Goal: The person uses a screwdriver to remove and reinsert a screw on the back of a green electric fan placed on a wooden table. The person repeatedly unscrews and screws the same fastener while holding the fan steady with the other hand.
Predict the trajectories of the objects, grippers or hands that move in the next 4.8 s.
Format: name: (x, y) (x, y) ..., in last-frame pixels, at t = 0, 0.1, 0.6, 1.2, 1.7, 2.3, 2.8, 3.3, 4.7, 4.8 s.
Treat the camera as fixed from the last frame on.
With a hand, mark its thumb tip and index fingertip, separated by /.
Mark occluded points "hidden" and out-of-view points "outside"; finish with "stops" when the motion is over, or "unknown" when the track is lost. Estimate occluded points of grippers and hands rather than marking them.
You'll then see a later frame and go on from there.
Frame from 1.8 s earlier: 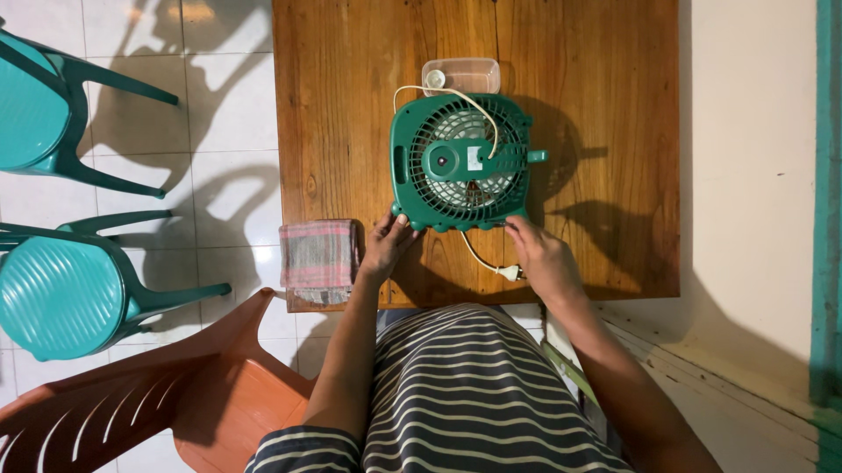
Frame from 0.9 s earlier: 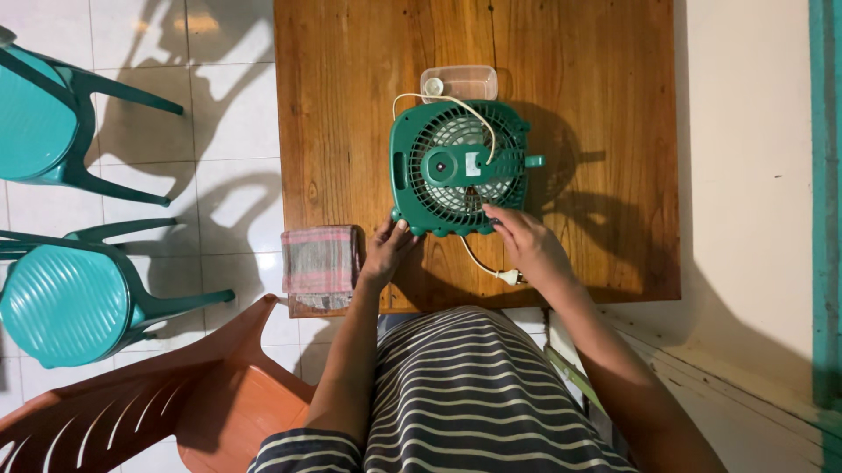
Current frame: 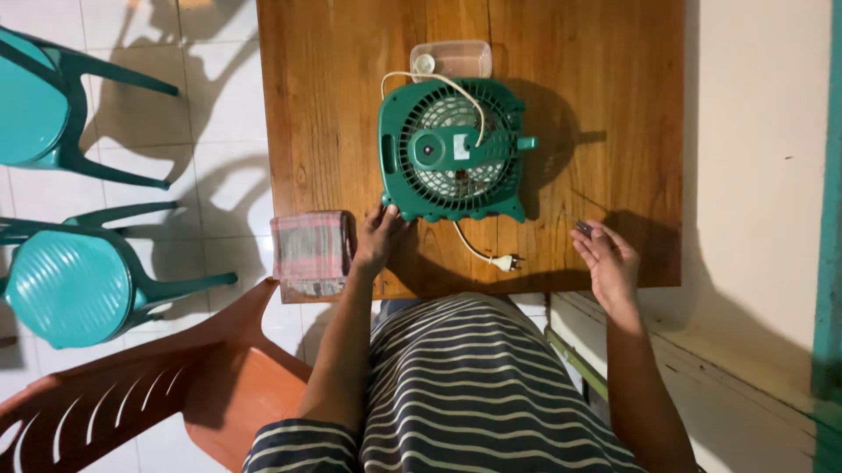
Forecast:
green electric fan: (450, 148) (448, 151) (449, 154) (450, 156) (459, 165) (455, 165) (460, 156) stops
small dark-handled screwdriver: (579, 226) (571, 223) (512, 257) hidden hidden hidden hidden (530, 195) hidden hidden
left hand: (391, 210)/(393, 197) (392, 211)/(393, 198) (396, 218)/(389, 200) (398, 218)/(392, 200) (401, 222)/(397, 204) (396, 221)/(393, 202) (401, 218)/(398, 201) (403, 214)/(398, 194) (420, 226)/(398, 194) (420, 225)/(399, 194)
right hand: (598, 233)/(592, 226) (595, 236)/(584, 232) (502, 258)/(499, 250) (494, 252)/(486, 239) (523, 134)/(525, 128) (570, 101)/(573, 95) (602, 222)/(588, 218) (520, 189)/(513, 182) (467, 233)/(468, 226) (469, 233)/(469, 228)

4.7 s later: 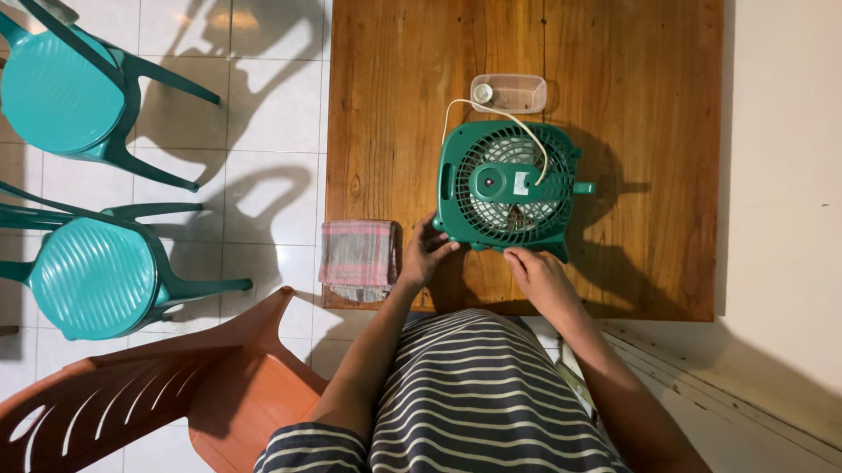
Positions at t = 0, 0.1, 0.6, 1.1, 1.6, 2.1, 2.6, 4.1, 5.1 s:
small dark-handled screwdriver: hidden hidden hidden hidden hidden hidden hidden (672, 226) (652, 244)
small dark screw: hidden hidden hidden hidden hidden hidden hidden (614, 213) (575, 236)
left hand: (456, 247)/(436, 213) (456, 246)/(437, 214) (458, 246)/(439, 215) (457, 246)/(438, 215) (456, 247)/(437, 215) (454, 246)/(437, 215) (452, 247)/(435, 215) (449, 249)/(422, 213) (507, 166)/(605, 122)
right hand: (508, 258)/(507, 251) (508, 258)/(508, 254) (507, 256)/(508, 249) (495, 260)/(499, 251) (487, 238)/(488, 223) (481, 249)/(476, 238) (541, 253)/(533, 243) (721, 237)/(705, 227) (725, 254)/(698, 237)

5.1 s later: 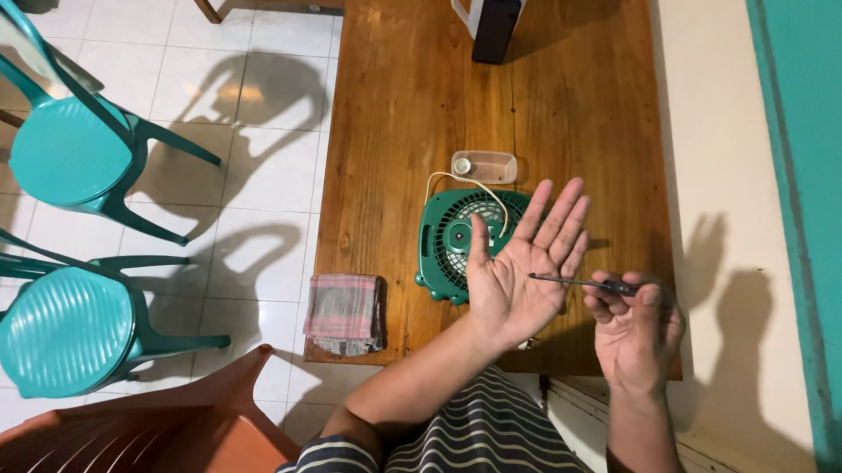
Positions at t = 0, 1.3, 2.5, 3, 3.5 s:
small dark-handled screwdriver: (595, 284) (610, 302) (597, 321) (638, 325) (641, 331)
small dark screw: (531, 276) (524, 286) (528, 295) (551, 297) (574, 299)
left hand: (473, 208)/(549, 178) (495, 223)/(538, 205) (487, 224)/(535, 203) (517, 255)/(548, 254) (518, 255)/(548, 255)
right hand: (651, 292)/(630, 278) (661, 317)/(647, 306) (644, 333)/(633, 318) (694, 353)/(684, 337) (680, 353)/(690, 342)

